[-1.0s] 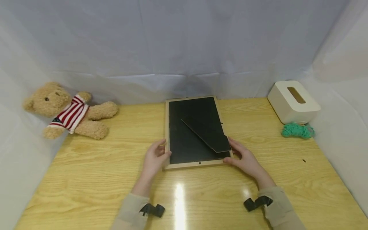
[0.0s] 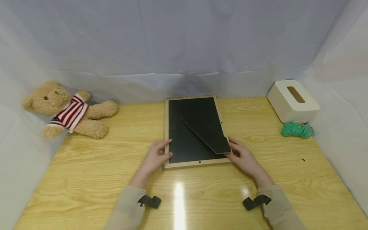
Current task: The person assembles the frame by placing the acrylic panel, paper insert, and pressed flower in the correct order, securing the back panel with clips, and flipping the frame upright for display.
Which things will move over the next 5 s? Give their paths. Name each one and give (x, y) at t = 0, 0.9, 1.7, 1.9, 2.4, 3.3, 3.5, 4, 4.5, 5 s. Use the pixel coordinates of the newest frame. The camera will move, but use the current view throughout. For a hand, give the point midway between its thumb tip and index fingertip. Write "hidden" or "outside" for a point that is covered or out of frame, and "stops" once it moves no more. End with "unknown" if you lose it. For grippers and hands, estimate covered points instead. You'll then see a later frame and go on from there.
right hand: (218, 146) (217, 139) (217, 130) stops

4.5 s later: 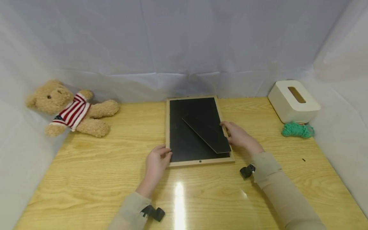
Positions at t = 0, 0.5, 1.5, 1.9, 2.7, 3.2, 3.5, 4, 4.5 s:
left hand: (167, 150) (167, 150) (167, 147) (169, 150) (168, 150) (168, 150) (168, 150) (168, 149) (162, 143)

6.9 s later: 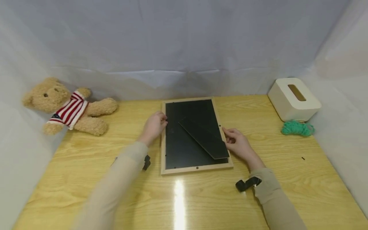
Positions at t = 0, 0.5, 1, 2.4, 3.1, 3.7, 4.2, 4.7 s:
left hand: (163, 120) (164, 109) (169, 105) stops

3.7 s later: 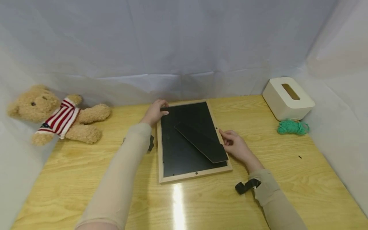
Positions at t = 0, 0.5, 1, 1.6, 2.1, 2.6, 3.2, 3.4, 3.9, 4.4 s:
left hand: (164, 110) (164, 110) (165, 110) (154, 112) (155, 129) (156, 137) (156, 139) (156, 139) (156, 138) (154, 136)
right hand: (214, 137) (214, 137) (214, 137) (214, 136) (213, 134) (213, 133) (213, 133) (213, 133) (214, 133) (215, 129)

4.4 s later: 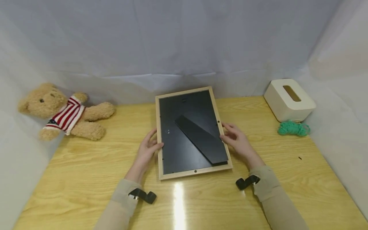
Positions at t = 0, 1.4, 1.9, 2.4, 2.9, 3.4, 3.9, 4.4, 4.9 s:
wooden picture frame with pressed pink flower: (190, 132) (190, 114) (190, 115) (188, 114) (185, 108) (193, 109) (197, 106) (208, 115) (206, 117)
left hand: (156, 135) (148, 121) (149, 121) (148, 122) (149, 126) (152, 132) (160, 137) (179, 143) (195, 147)
right hand: (215, 129) (222, 118) (223, 118) (224, 116) (209, 127) (214, 134) (224, 117) (220, 120) (225, 116)

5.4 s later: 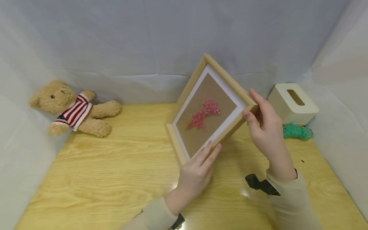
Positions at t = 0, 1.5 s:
wooden picture frame with pressed pink flower: (206, 113) (205, 105)
left hand: (208, 152) (166, 95)
right hand: (240, 100) (238, 74)

